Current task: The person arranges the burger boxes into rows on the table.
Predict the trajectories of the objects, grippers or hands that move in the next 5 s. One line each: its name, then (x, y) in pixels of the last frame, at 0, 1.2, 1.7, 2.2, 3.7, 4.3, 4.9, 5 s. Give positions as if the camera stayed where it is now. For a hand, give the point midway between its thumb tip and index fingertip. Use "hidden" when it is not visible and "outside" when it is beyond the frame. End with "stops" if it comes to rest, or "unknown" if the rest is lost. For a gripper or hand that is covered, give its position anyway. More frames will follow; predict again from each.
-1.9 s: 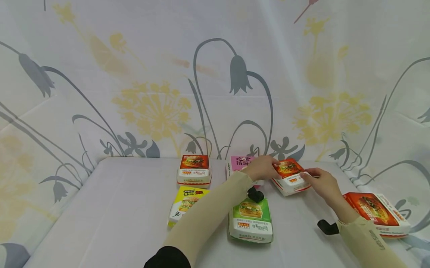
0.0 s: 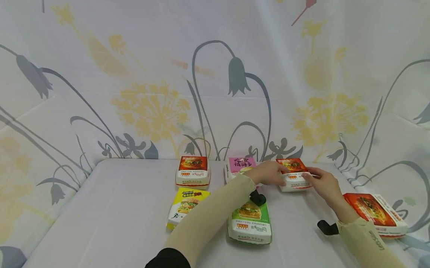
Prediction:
red and white burger box: (375, 214) (375, 214) (367, 214) (358, 215) (332, 217) (315, 217) stops
right hand: (305, 169) (339, 174) (359, 184) (349, 187) (336, 196) (320, 196) stops

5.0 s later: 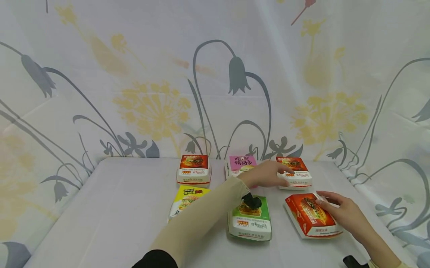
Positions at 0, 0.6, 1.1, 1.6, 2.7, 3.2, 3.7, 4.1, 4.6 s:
left hand: (293, 180) (300, 201) (300, 204) (302, 209) (296, 207) (295, 203) (297, 204) (298, 205) (300, 206)
right hand: (317, 194) (316, 195) (318, 194) (319, 198) (317, 200) (317, 204) (316, 204) (317, 206) (319, 208)

